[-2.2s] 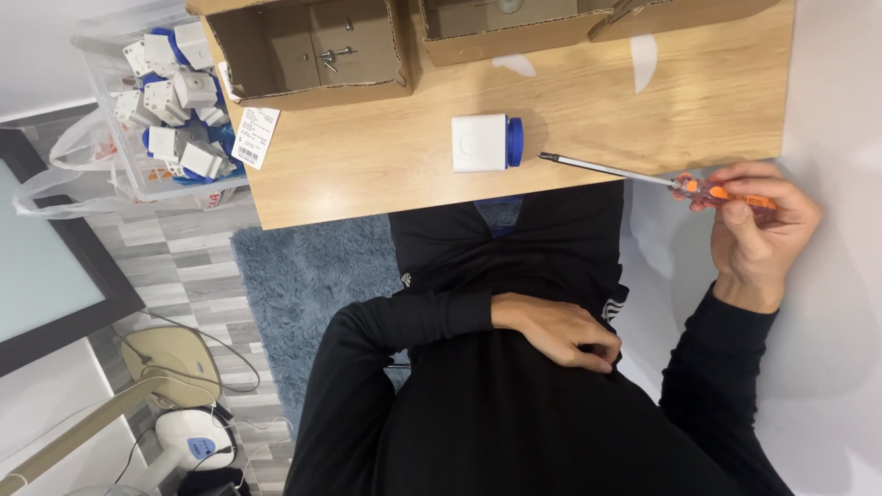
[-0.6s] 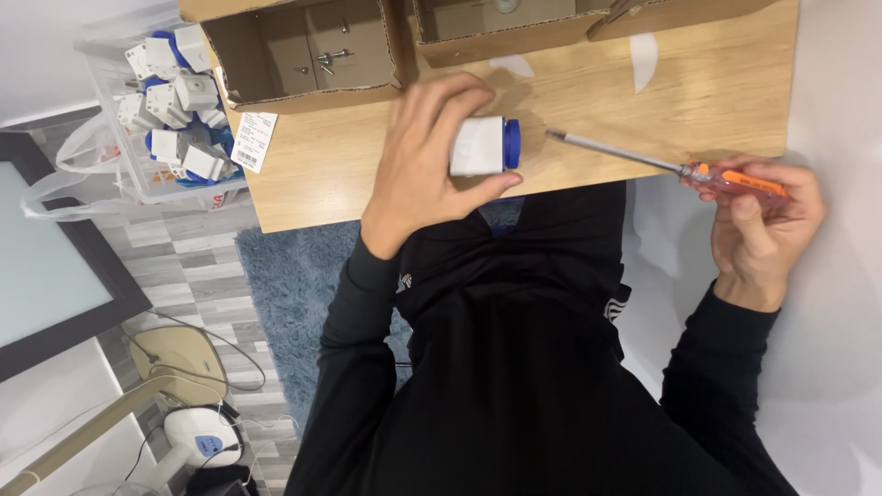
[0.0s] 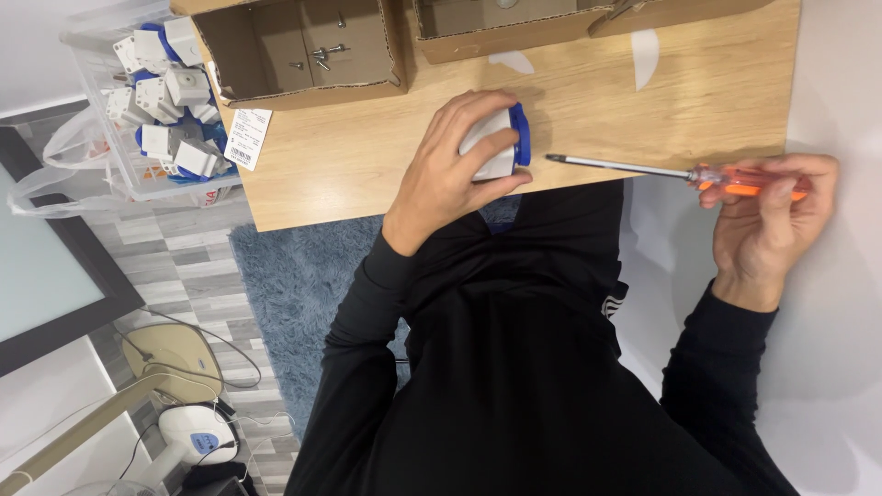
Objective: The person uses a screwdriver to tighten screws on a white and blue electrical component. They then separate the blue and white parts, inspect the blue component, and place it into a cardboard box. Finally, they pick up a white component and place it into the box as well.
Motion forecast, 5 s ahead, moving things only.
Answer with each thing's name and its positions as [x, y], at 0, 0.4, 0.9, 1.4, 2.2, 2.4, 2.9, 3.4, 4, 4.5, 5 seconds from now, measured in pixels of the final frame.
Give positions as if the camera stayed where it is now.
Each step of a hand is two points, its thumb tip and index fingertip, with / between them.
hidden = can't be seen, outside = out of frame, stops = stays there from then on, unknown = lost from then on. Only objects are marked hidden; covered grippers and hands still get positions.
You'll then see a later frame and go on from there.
orange-handled screwdriver: [675, 174] [662, 186] [656, 181] [651, 181] [643, 186] stops
left hand: [535, 172]/[513, 140] [532, 176]/[521, 151] [529, 173]/[523, 150] [526, 170]/[527, 151] [523, 171]/[529, 150] [520, 169]/[530, 150] [523, 169]/[530, 150] [523, 169]/[527, 153] [520, 169]/[526, 156] [520, 174]/[524, 162] [517, 172]/[522, 164]
right hand: [782, 174]/[774, 171] [759, 187]/[757, 180] [749, 183]/[749, 175] [743, 175]/[719, 185] [714, 164]/[692, 182] [705, 186]/[708, 178] [721, 169]/[689, 181] [688, 203]/[716, 181] [696, 201]/[713, 185] [701, 184]/[699, 178] [713, 195]/[697, 176]

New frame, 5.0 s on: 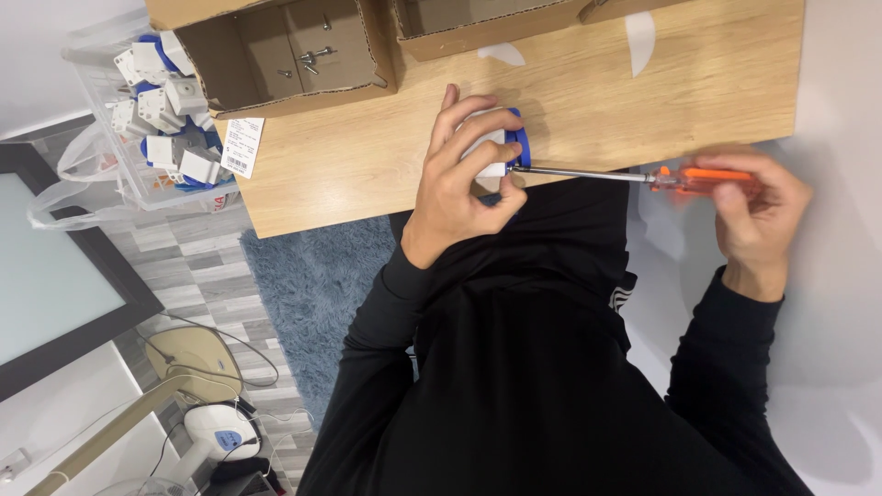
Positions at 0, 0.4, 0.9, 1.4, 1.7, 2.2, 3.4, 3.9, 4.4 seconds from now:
orange-handled screwdriver: [639, 176] [642, 174] [643, 174] [642, 176] [645, 175] [656, 175] [630, 111] [628, 109] [618, 113]
blue socket with flip lid and black back: [520, 139] [518, 140] [520, 139] [519, 139] [518, 139] [513, 136] [517, 143] [516, 154] [510, 159]
white square socket housing: [485, 146] [485, 147] [486, 146] [484, 146] [485, 147] [484, 143] [490, 146] [488, 165] [506, 166]
left hand: [510, 171]/[515, 163] [509, 168]/[515, 164] [511, 169]/[514, 162] [511, 169]/[515, 163] [514, 170]/[515, 162] [521, 166]/[519, 158] [533, 191]/[530, 99] [541, 192]/[529, 131] [527, 195]/[538, 146]
right hand: [718, 184]/[702, 164] [697, 191]/[724, 172] [708, 186]/[721, 170] [712, 169]/[702, 162] [707, 188]/[716, 176] [721, 191]/[734, 181] [678, 134]/[684, 123] [684, 127]/[688, 115] [606, 158]/[610, 149]

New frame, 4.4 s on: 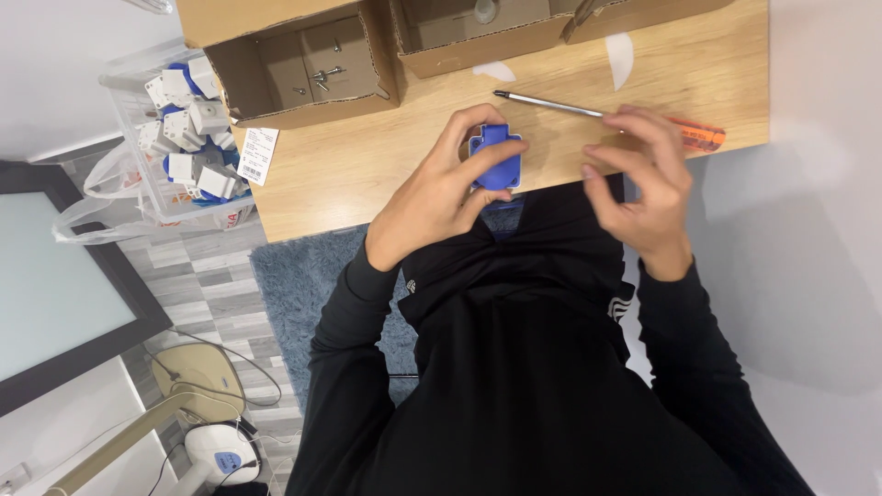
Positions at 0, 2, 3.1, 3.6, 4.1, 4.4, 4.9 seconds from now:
orange-handled screwdriver: [611, 117] [611, 117] [650, 58] outside outside outside outside
blue socket with flip lid and black back: [496, 158] [367, 330] [284, 431] hidden hidden hidden hidden
white square socket housing: [493, 165] [470, 161] stops
left hand: [513, 192]/[521, 145] [354, 375]/[352, 308] [220, 486]/[297, 394] unknown
right hand: [586, 159]/[589, 150] [711, 14]/[715, 56] [657, 68]/[643, 56] outside outside outside outside

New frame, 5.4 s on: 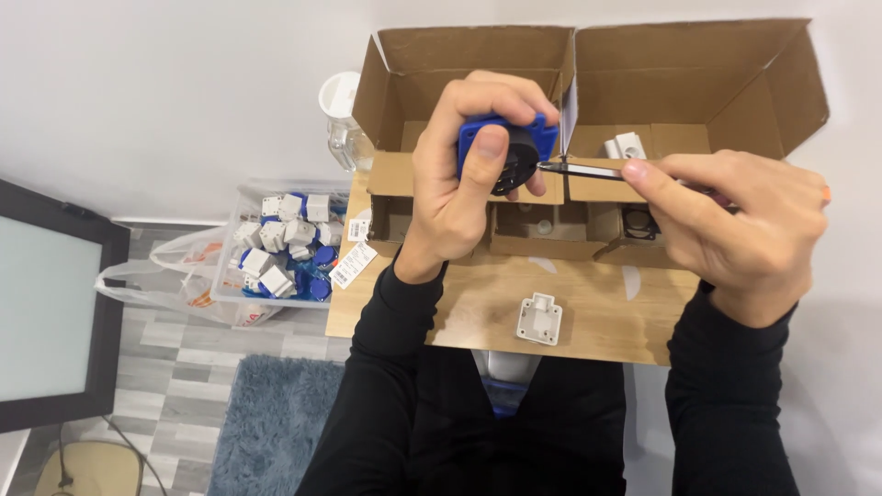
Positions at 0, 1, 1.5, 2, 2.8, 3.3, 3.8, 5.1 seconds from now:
orange-handled screwdriver: [668, 180] [703, 160] [688, 167] [696, 189] [683, 175] [662, 171] [702, 192] [643, 179]
blue socket with flip lid and black back: [507, 152] [538, 125] [529, 133] [498, 132] [527, 144] [524, 138] [504, 132] [513, 142]
left hand: [495, 132]/[525, 119] [526, 84]/[553, 101] [525, 109]/[545, 102] [478, 104]/[505, 95] [505, 106]/[543, 107] [489, 112]/[537, 108] [472, 126]/[516, 99] [479, 138]/[530, 104]
right hand: [656, 149]/[630, 172] [695, 123]/[619, 137] [653, 134]/[620, 144] [649, 160]/[626, 171] [686, 138]/[605, 154] [618, 145]/[593, 150] [655, 149]/[636, 159] [593, 159]/[580, 159]

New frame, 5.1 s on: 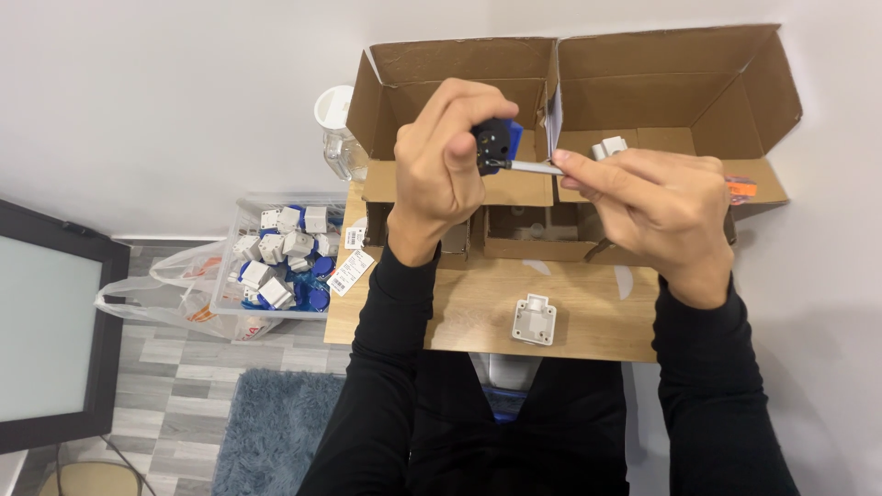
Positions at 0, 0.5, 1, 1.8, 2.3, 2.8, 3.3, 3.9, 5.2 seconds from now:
orange-handled screwdriver: [620, 176] [665, 158] [665, 153] [651, 207] [647, 206] [642, 206] [641, 205] [641, 207] [734, 162]
blue socket with flip lid and black back: [493, 143] [487, 123] [494, 104] [558, 134] [560, 138] [561, 139] [559, 140] [560, 142] [568, 162]
left hand: [459, 139]/[509, 109] [455, 129]/[498, 93] [516, 137]/[501, 58] [529, 99]/[595, 96] [534, 101]/[598, 101] [537, 105]/[603, 106] [540, 105]/[601, 105] [539, 108]/[603, 105] [550, 116]/[577, 168]
right hand: [574, 159]/[561, 159] [615, 140]/[616, 127] [636, 134]/[647, 127] [572, 175]/[614, 127] [562, 178]/[608, 125] [555, 181]/[604, 127] [555, 176]/[601, 128] [555, 177]/[600, 130] [681, 131]/[646, 135]

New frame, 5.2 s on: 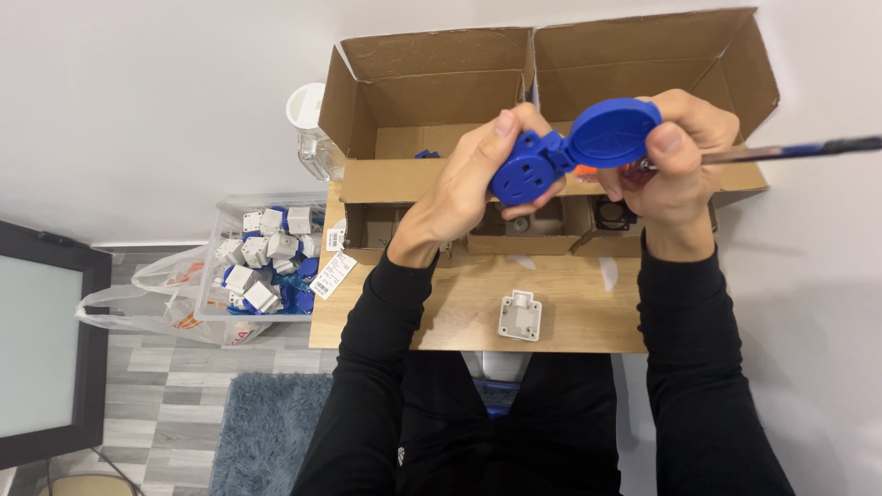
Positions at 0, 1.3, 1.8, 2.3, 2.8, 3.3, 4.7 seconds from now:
orange-handled screwdriver: [710, 157] [644, 244] [644, 219] [629, 211] [630, 206] [611, 208] [517, 291]
blue socket with flip lid and black back: [540, 163] [529, 147] [544, 150] [536, 146] [479, 132] [434, 106] [411, 125]
left hand: [515, 118]/[549, 169] [545, 174]/[558, 104] [574, 213]/[557, 96] [548, 178]/[551, 104] [521, 151]/[483, 114] [389, 72]/[444, 66] [433, 107]/[410, 91]
right hand: [655, 127]/[621, 130] [571, 205]/[594, 136] [574, 155]/[588, 122] [577, 150]/[591, 114] [573, 147]/[584, 120] [549, 164]/[561, 148] [512, 328]/[509, 306]

